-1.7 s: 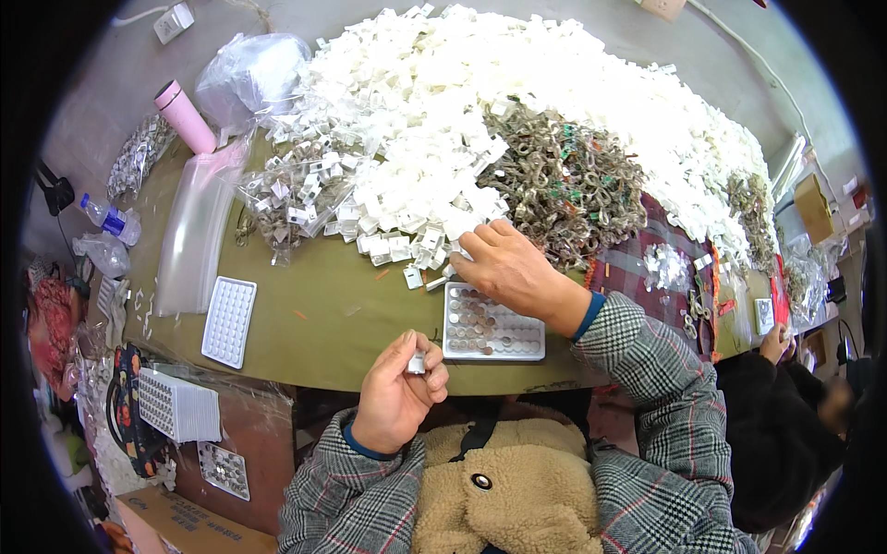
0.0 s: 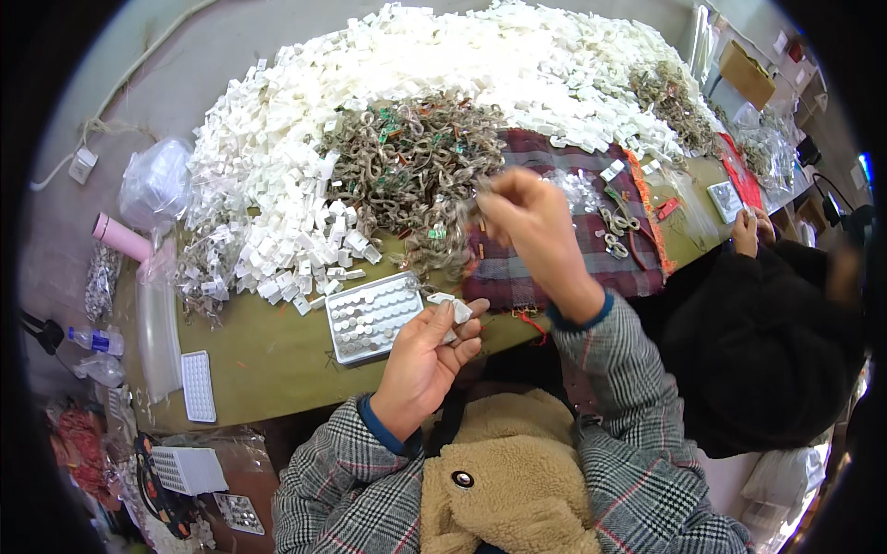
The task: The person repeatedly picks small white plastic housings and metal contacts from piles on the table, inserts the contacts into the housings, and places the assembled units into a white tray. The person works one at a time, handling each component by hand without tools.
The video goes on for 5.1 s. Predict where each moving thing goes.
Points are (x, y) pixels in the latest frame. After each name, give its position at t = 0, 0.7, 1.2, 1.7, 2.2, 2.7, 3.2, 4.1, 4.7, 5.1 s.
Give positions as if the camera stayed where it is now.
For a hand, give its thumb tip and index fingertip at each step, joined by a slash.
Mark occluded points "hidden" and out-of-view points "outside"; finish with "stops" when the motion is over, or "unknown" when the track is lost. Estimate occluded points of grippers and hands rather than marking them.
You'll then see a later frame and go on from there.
white plastic housing: hidden hidden (427, 344) hidden hidden hidden hidden hidden (396, 377) (392, 382)
white plastic housing: (452, 305) (435, 291) (442, 329) (393, 204) (363, 165) (345, 147) (389, 337) (400, 355) (414, 362) (413, 365)
coiled wire with green circuit board: hidden (452, 280) (466, 322) (467, 250) (468, 255) (439, 293) (438, 320) (435, 380) (457, 340) (434, 383)
left hand: (439, 303)/(462, 304) (416, 287)/(443, 286) (448, 337)/(453, 326) (394, 195)/(399, 206) (360, 155)/(366, 164) (356, 148)/(359, 156) (375, 331)/(402, 330) (378, 350)/(408, 338) (410, 367)/(426, 351) (416, 376)/(421, 365)
right hand: (484, 207)/(485, 210) (468, 295)/(467, 288) (480, 328)/(475, 324) (482, 221)/(472, 221) (466, 220)/(461, 227) (456, 290)/(455, 283) (450, 279)/(454, 275) (455, 391)/(457, 381) (462, 347)/(455, 334) (439, 388)/(438, 384)

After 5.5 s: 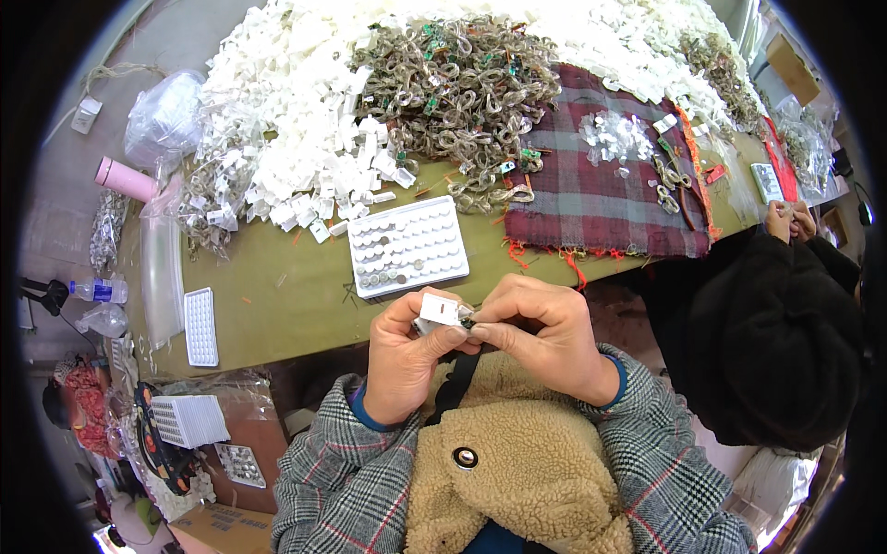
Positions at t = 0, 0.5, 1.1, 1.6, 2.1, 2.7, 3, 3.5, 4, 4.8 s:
white plastic housing: (420, 325) (418, 326) (409, 359) (413, 346) (414, 363) (382, 351) (374, 333) (374, 330) (376, 337) (370, 328)
white plastic housing: (443, 312) (438, 308) (438, 342) (441, 323) (445, 334) (413, 321) (398, 303) (397, 299) (401, 305) (394, 312)
coiled wire with green circuit board: (467, 323) (462, 313) (464, 340) (456, 346) (455, 369) hidden hidden hidden (416, 335) (409, 323)
left hand: (459, 328)/(455, 306) (458, 324)/(454, 303) (458, 354)/(449, 329) (430, 340)/(456, 313) (441, 351)/(452, 338) (407, 339)/(418, 326) (391, 316)/(407, 302) (393, 315)/(406, 300) (397, 328)/(409, 309) (394, 322)/(405, 313)
right hand: (478, 330)/(480, 325) (472, 343)/(464, 314) (481, 345)/(484, 338) (486, 334)/(485, 319) (467, 369)/(455, 362) (439, 317)/(435, 304) (436, 270)/(428, 254) (435, 296)/(410, 280) (427, 332)/(397, 315) (422, 223)/(418, 209)

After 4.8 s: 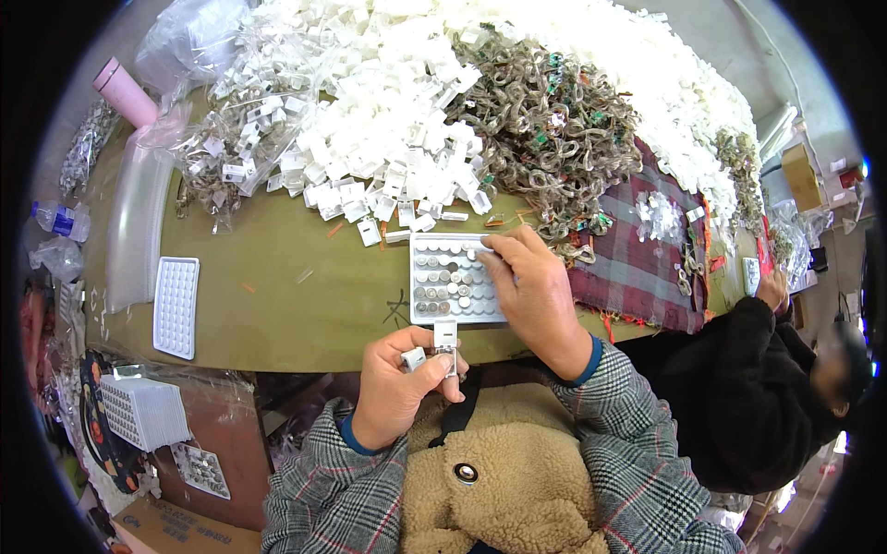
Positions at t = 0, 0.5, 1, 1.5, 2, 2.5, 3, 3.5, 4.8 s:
white plastic housing: (413, 357) (419, 353) (430, 383) (442, 384) (434, 378) (437, 377) (460, 384) hidden hidden
white plastic housing: (445, 345) (451, 327) (462, 347) (477, 356) (466, 346) (472, 350) (494, 382) (545, 370) (538, 370)
coiled wire with green circuit board: (460, 360) (457, 351) (470, 373) (484, 395) (478, 393) hidden hidden hidden hidden
left hand: (445, 357)/(455, 348) (440, 349)/(455, 330) (450, 373)/(463, 359) (465, 380)/(477, 370) (453, 368)/(470, 361) (466, 370)/(477, 360) (480, 378)/(497, 364) (530, 349)/(538, 361) (529, 354)/(538, 358)
right hand: (489, 257)/(490, 241) (483, 337)/(482, 326) (481, 389)/(478, 372) (490, 386)/(488, 375) (480, 379)/(477, 365) (489, 404)/(486, 372) (504, 395)/(501, 375) (545, 387)/(566, 373) (639, 258)/(629, 248)

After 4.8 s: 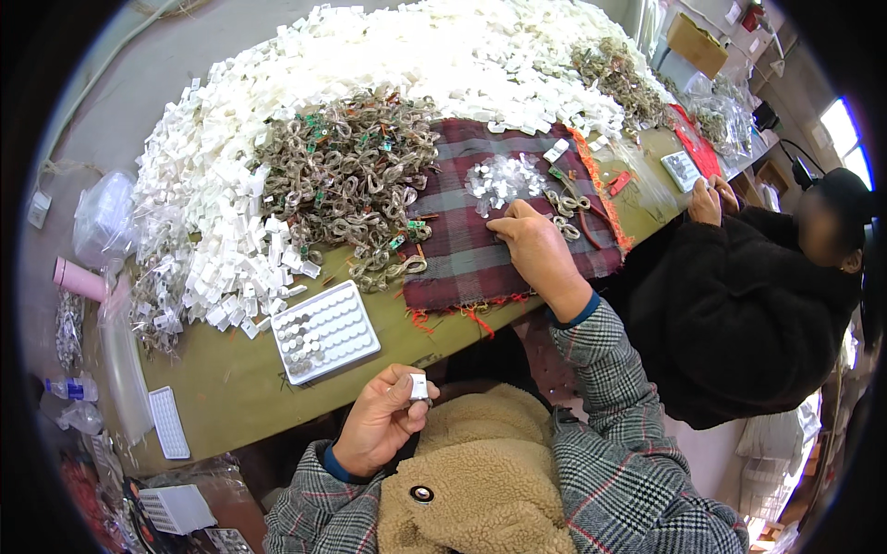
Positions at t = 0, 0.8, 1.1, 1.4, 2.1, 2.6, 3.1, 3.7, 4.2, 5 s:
white plastic housing: hidden hidden hidden hidden hidden hidden (344, 420) (324, 415) (310, 414) (288, 411)
white plastic housing: (419, 386) (417, 394) (411, 391) (411, 389) (406, 399) (401, 393) (369, 410) (346, 405) hidden hidden
small clear plastic tab: hidden (491, 247) (495, 246) (488, 243) (497, 249) (476, 304) (375, 405) hidden hidden hidden
left hand: (400, 375)/(416, 376) (397, 383)/(414, 385) (393, 379)/(410, 381) (393, 377)/(410, 379) (387, 387)/(406, 388) (382, 390)/(398, 377) (353, 408)/(369, 393) (333, 401)/(347, 391) (284, 388)/(299, 389) (302, 393)/(312, 374)
right hand: (504, 231)/(491, 226) (511, 257)/(498, 240) (515, 250)/(514, 242) (493, 243)/(498, 244) (509, 247)/(508, 241) (478, 289)/(476, 286) (383, 402)/(377, 398) (357, 401)/(351, 397) (330, 267)/(334, 262) (351, 270)/(348, 273)

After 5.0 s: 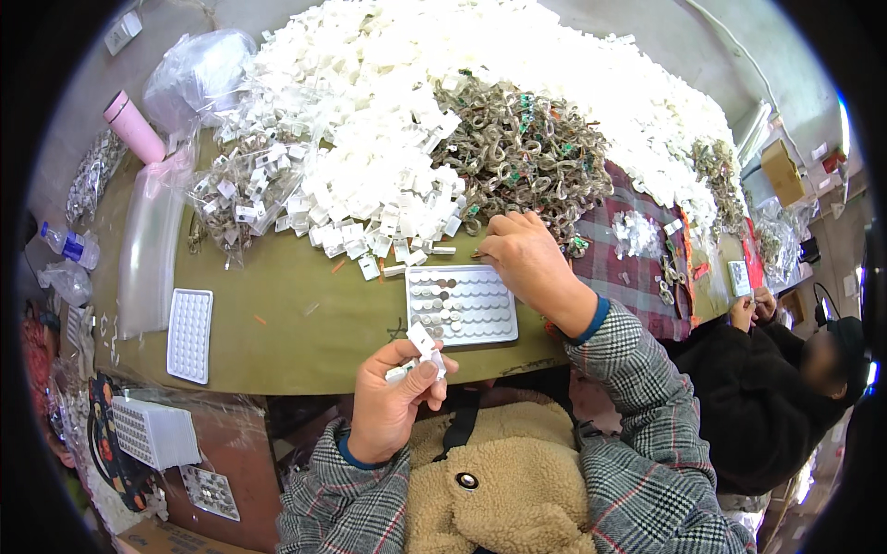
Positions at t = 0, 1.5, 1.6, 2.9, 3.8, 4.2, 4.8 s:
white plastic housing: (395, 374) (415, 394) (415, 394) (421, 423) (433, 404) (435, 407) (395, 390)
white plastic housing: (425, 348) (444, 370) (444, 370) (453, 409) (460, 379) (475, 378) (431, 365)
coiled wire with green circuit board: (484, 255) (465, 382) (465, 382) (474, 402) (469, 397) (456, 391) (438, 382)
left hand: (427, 360)/(437, 342) (444, 385)/(454, 370) (444, 386)/(454, 371) (479, 415)/(460, 399) (446, 389)/(469, 379) (476, 401)/(476, 393) (423, 375)/(438, 365)
right hand: (494, 253)/(489, 255) (480, 379)/(480, 385) (483, 379)/(482, 383) (490, 405)/(497, 397) (494, 392)/(498, 387) (483, 406)/(494, 395) (466, 330)/(457, 318)

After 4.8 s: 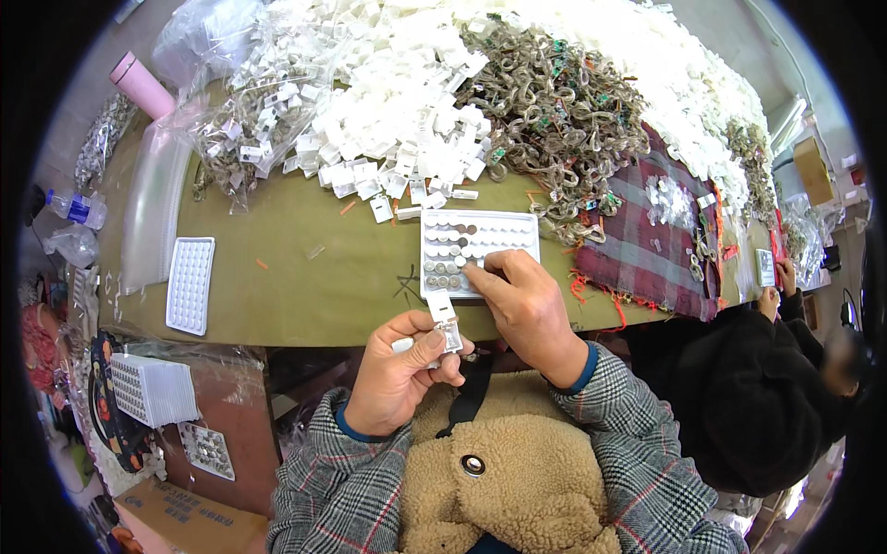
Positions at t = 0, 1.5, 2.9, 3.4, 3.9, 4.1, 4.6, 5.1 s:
white plastic housing: (402, 345) (413, 352) (414, 346) (424, 364) (437, 362) (443, 361) (484, 354) (517, 342)
white plastic housing: (443, 320) (449, 315) (454, 313) (460, 326) (474, 345) (489, 341) (518, 351) (542, 348)
coiled wire with green circuit board: (450, 339) (464, 351) (465, 337) (473, 368) (480, 375) hidden hidden hidden
left hand: (434, 330)/(451, 320) (443, 335)/(458, 323) (443, 331)/(459, 315) (450, 350)/(465, 342) (475, 361)/(485, 352) (473, 351)/(491, 347) (502, 336)/(517, 346) (534, 340)/(537, 334)
right hand: (484, 284)/(476, 269) (476, 345)/(464, 331) (480, 329)/(482, 319) (479, 363)/(476, 349) (488, 331)/(483, 335) (482, 345)/(483, 330) (525, 372)/(539, 356) (654, 257)/(657, 253)

